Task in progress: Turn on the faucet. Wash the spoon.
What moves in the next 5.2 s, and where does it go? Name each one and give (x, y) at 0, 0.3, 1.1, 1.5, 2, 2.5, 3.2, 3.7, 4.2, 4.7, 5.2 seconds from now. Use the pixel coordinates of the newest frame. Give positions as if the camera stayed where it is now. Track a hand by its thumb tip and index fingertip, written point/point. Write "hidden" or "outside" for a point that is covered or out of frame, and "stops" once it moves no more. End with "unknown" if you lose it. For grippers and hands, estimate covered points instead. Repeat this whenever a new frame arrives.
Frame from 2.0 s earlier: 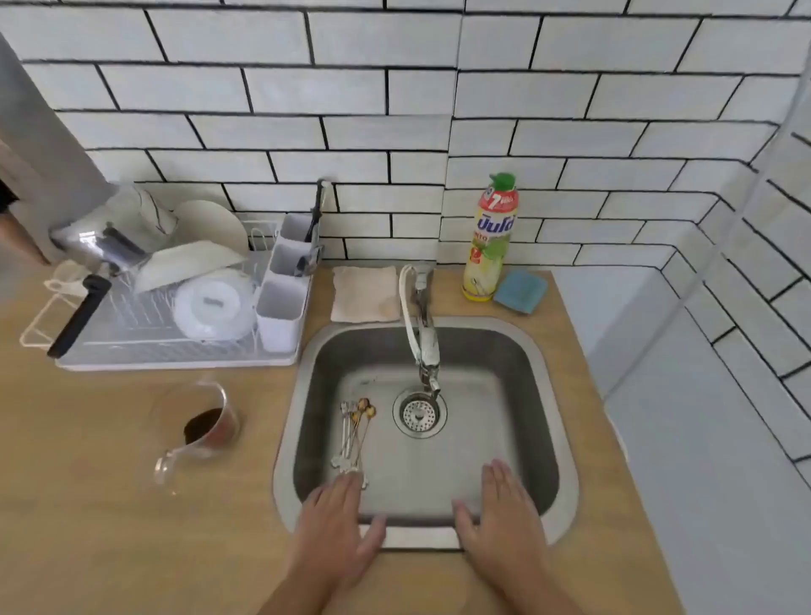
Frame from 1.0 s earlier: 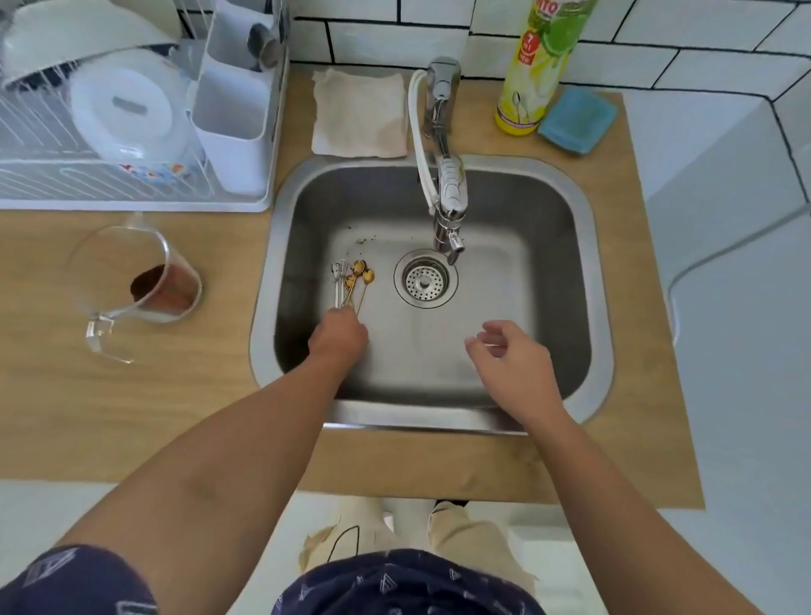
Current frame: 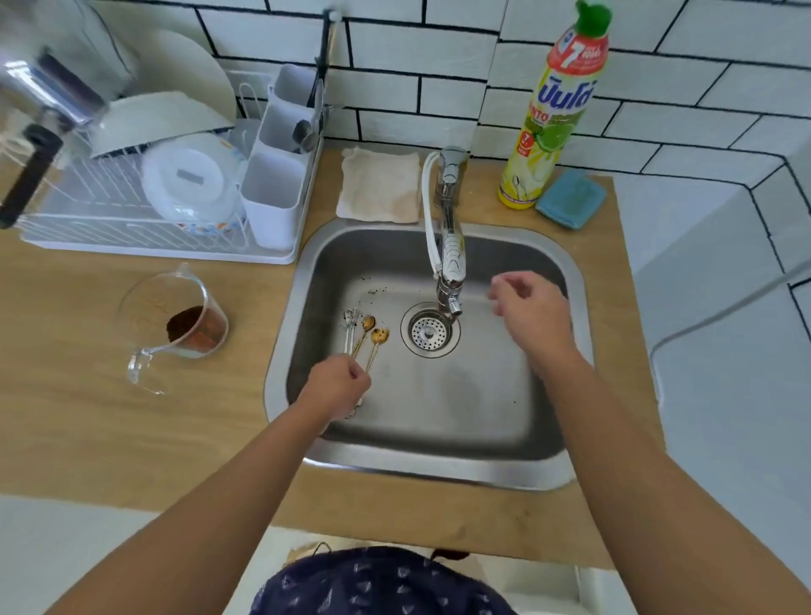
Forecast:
small gold spoon with flower end: (373, 355) (379, 345) (391, 349) (394, 350) (407, 352) (421, 352) stops
left hand: (361, 376)/(359, 386) (375, 363)/(377, 370) (387, 367)/(385, 377) (389, 368)/(389, 376) (402, 368)/(400, 379) (419, 362)/(414, 374) (413, 354)/(410, 367) (412, 354)/(418, 361) (402, 356)/(408, 375) stops
right hand: (494, 282)/(489, 287) (457, 173)/(449, 188) (456, 173)/(445, 183) (456, 172)/(445, 182) (513, 239)/(501, 242) (418, 337)/(429, 329) (423, 328)/(422, 330) (437, 325)/(422, 329) (423, 331)/(421, 325) (427, 326)/(425, 325) (437, 322)/(426, 323)

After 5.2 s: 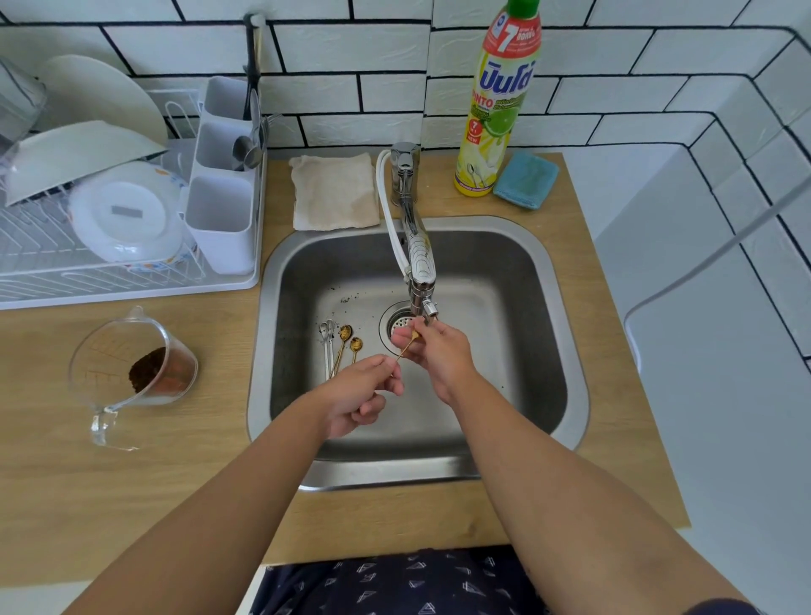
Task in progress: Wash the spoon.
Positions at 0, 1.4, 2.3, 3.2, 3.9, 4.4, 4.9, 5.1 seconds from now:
small gold spoon with flower end: (402, 354) (392, 357) (421, 337) (472, 324) (457, 323) stops
left hand: (390, 360)/(397, 376) (381, 363)/(387, 385) (401, 348)/(409, 358) (420, 322)/(432, 321) (422, 317)/(424, 342) (423, 324)/(434, 327) (424, 323)/(426, 348) (424, 320)/(435, 332)
right hand: (414, 322)/(403, 325) (414, 325)/(401, 328) (426, 321)/(420, 325) (479, 314)/(470, 315) (464, 314)/(460, 316) (475, 312)/(470, 312) (462, 309)/(461, 315) (466, 308)/(461, 312)

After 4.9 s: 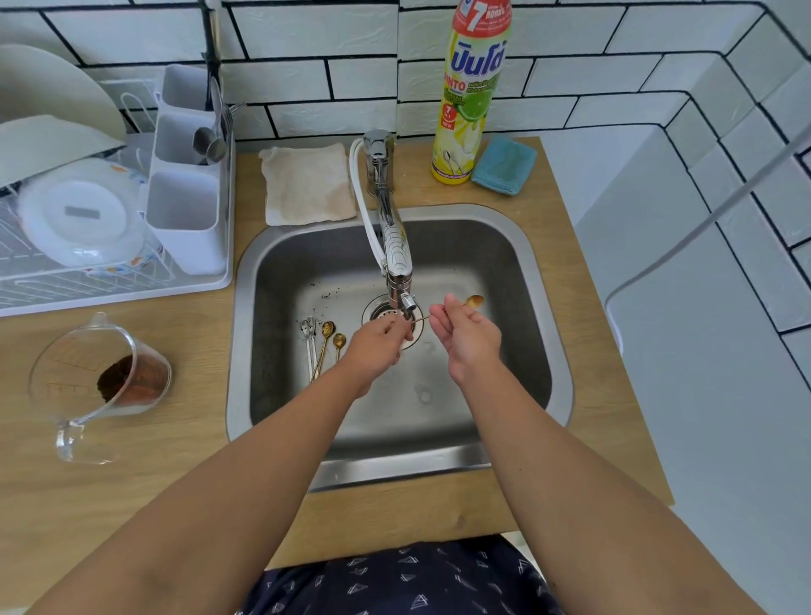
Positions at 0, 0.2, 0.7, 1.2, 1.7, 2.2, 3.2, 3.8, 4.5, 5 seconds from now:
small gold spoon with flower end: (438, 314) (437, 313) (401, 322) (407, 322) (401, 321) (397, 327) (391, 336) (396, 331) (392, 343) (376, 354)
left hand: (405, 316)/(409, 341) (406, 313)/(417, 325) (374, 334)/(383, 356) (381, 333)/(387, 358) (372, 335)/(371, 366) (377, 340)/(378, 361) (376, 335)/(384, 359) (378, 338)/(392, 362) (379, 343)/(390, 362) (356, 365)/(364, 376)
right hand: (444, 300)/(443, 306) (447, 299)/(442, 304) (394, 322)/(394, 322) (417, 306)/(413, 310) (404, 315)/(402, 321) (399, 318)/(398, 319) (385, 327)/(387, 326) (394, 316)/(392, 321) (378, 332)/(379, 338) (402, 321)/(396, 327)

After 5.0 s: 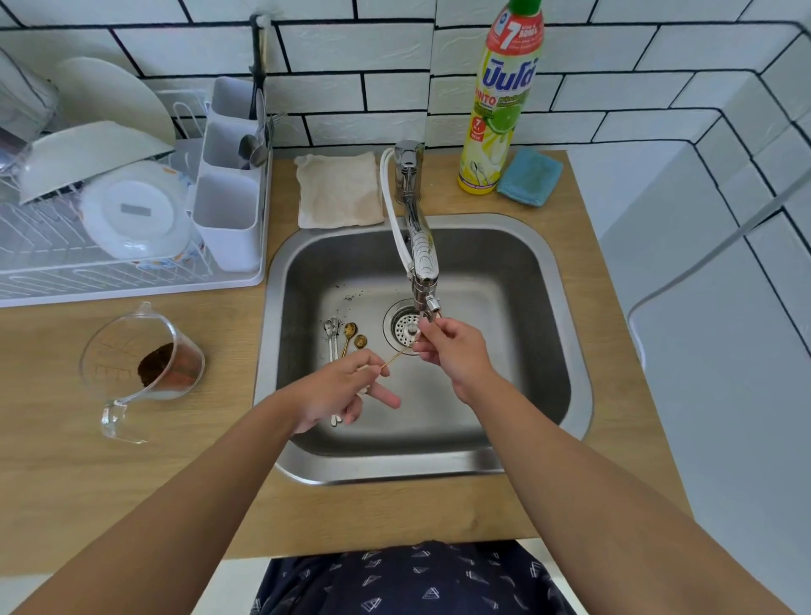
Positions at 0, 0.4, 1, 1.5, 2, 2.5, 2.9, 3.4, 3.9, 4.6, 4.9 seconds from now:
small gold spoon with flower end: (397, 355) (381, 348) (463, 328) (460, 324) (464, 323) (459, 327) (457, 322) (409, 346) stops
left hand: (378, 365)/(384, 376) (361, 359)/(364, 379) (422, 312)/(438, 324) (426, 314)/(435, 327) (427, 324)/(442, 336) (434, 323)/(443, 330) (424, 318)/(436, 332) (400, 347)/(402, 364) (398, 357)/(399, 374) (405, 354)/(407, 374) (397, 350)/(399, 373)
right hand: (423, 325)/(418, 330) (419, 315)/(405, 319) (488, 327)/(484, 325) (486, 319)/(483, 319) (487, 312)/(486, 312) (484, 316)/(487, 318) (477, 310)/(478, 312) (405, 334)/(407, 335) (406, 328)/(411, 329) (411, 327)/(410, 332) (398, 346)/(405, 334)

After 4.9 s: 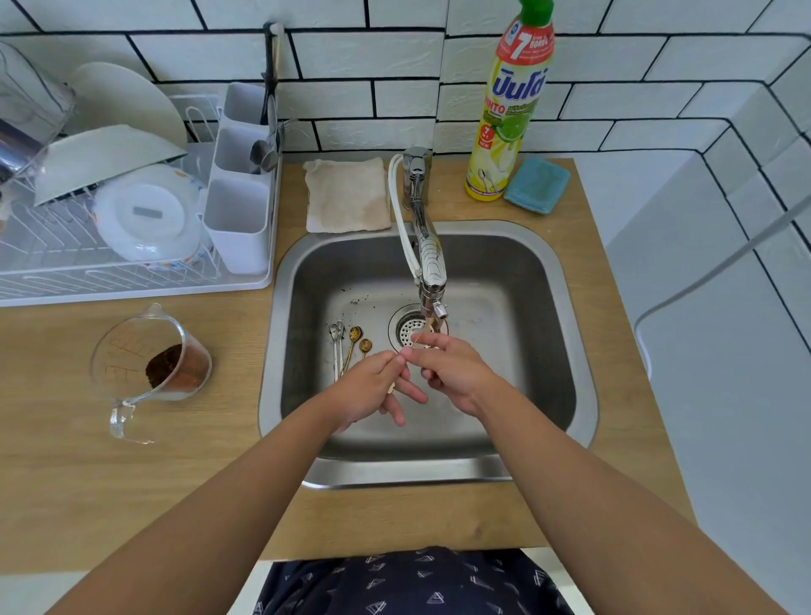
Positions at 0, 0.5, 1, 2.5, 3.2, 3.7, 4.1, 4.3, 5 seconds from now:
small gold spoon with flower end: (411, 355) (413, 353) (409, 357) (407, 362) (400, 354) (411, 354) (468, 319) (471, 322) (460, 324)
left hand: (403, 355)/(405, 379) (408, 354)/(412, 373) (403, 364)/(407, 388) (396, 370)/(404, 389) (391, 359)/(400, 374) (404, 362)/(413, 378) (444, 325)/(442, 328) (433, 326)/(447, 325) (425, 319)/(427, 325)
right hand: (404, 351)/(410, 339) (422, 327)/(421, 332) (406, 340)/(406, 351) (427, 326)/(420, 326) (423, 322)/(419, 320) (412, 328)/(408, 336) (482, 306)/(468, 309) (485, 311)/(471, 311) (457, 317)/(452, 314)

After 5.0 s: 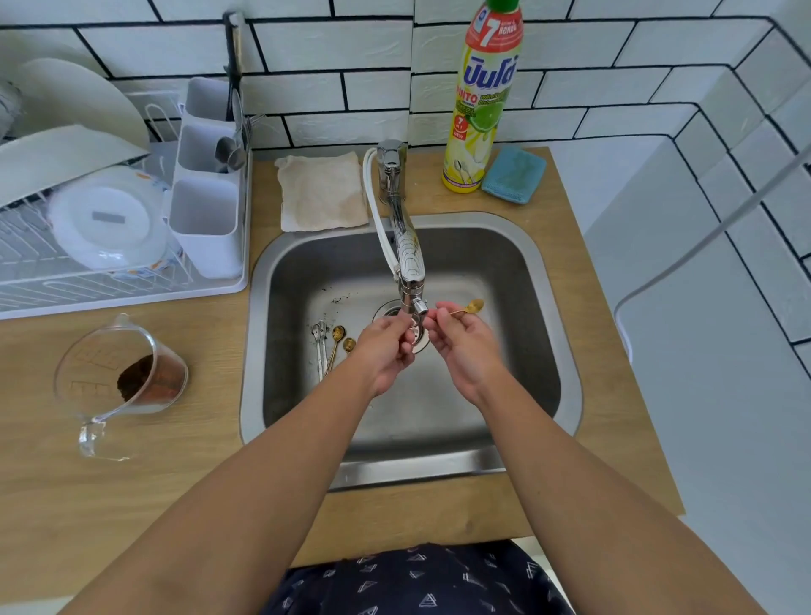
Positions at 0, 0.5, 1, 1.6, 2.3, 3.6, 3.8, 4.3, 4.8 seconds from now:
small gold spoon with flower end: (442, 318) (441, 319) (445, 318) (445, 325) (450, 341) (433, 334) (430, 335) (430, 333) (428, 345)
small gold spoon with flower end: (348, 349) (348, 349) (348, 349) (348, 349) (346, 367) (403, 375) stops
left hand: (408, 316)/(410, 321) (416, 322)/(426, 337) (410, 326)/(418, 312) (425, 341)/(433, 354) (350, 380)/(339, 378) (406, 368)/(406, 374) (402, 369)/(403, 374) stops
right hand: (440, 312)/(435, 309) (446, 308)/(442, 309) (454, 303)/(452, 305) (452, 297)/(431, 309) (445, 311)/(430, 317) (401, 325)/(406, 328) (403, 329)/(402, 326) (404, 322)/(399, 326) (403, 328)/(394, 330)

